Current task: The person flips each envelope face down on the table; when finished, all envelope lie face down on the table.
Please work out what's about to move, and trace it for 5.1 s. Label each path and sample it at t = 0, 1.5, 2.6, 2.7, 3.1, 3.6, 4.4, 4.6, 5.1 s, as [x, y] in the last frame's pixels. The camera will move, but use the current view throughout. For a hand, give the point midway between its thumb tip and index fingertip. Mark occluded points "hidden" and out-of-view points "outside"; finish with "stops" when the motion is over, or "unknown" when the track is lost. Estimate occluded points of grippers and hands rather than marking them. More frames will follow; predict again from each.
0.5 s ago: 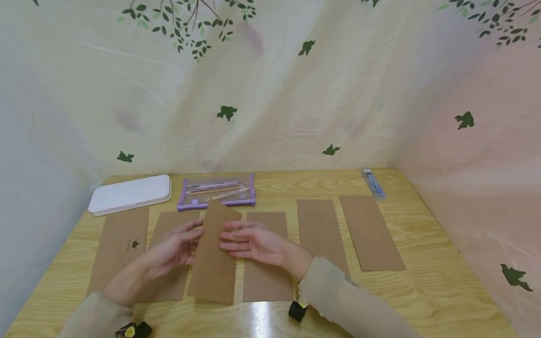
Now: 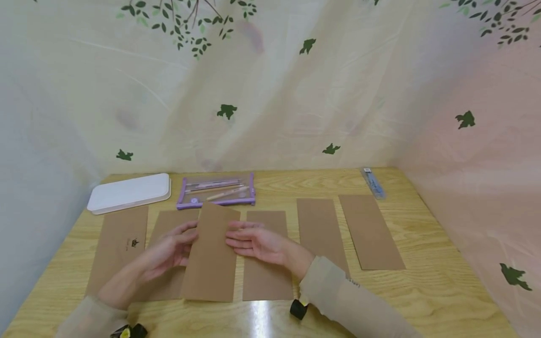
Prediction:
left hand: [201, 226] [199, 239] [174, 221] [171, 222] [162, 230] [153, 240] [155, 239] stops
right hand: [233, 230] [241, 227] [209, 233] [207, 234] [203, 237] [197, 238] [199, 234] [199, 231] [190, 229]

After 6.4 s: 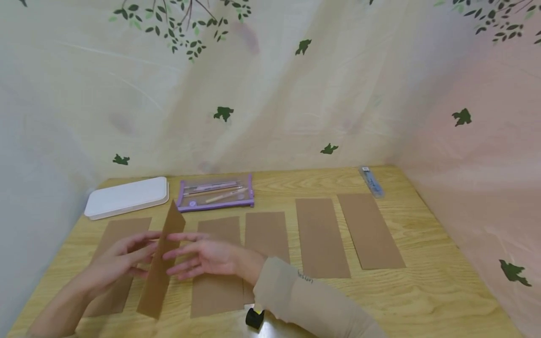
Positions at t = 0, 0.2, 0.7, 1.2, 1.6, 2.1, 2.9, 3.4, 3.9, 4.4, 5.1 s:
left hand: [162, 238] [157, 238] [150, 237] [153, 241] [153, 245] [152, 252] [157, 258] [155, 261] [121, 247] [99, 246] [100, 248]
right hand: [172, 244] [171, 248] [172, 251] [178, 247] [184, 243] [186, 243] [188, 245] [189, 245] [167, 249] [144, 259] [135, 266]

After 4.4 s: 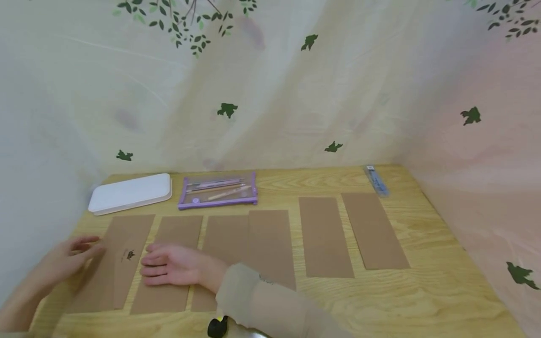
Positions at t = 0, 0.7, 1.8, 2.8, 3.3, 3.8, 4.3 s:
brown paper envelope: [114, 262] [114, 262] [116, 263] [119, 266] stops
left hand: [103, 241] [104, 243] [103, 243] [118, 248] [126, 248] unknown
right hand: [147, 254] [138, 261] [144, 259] [131, 258] stops

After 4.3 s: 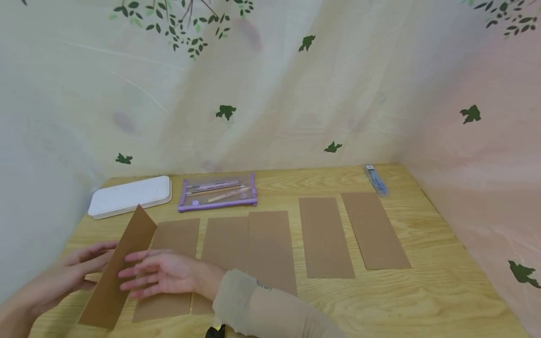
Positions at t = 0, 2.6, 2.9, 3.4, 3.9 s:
left hand: [118, 250] [106, 257] [102, 260] stops
right hand: [130, 262] [146, 258] stops

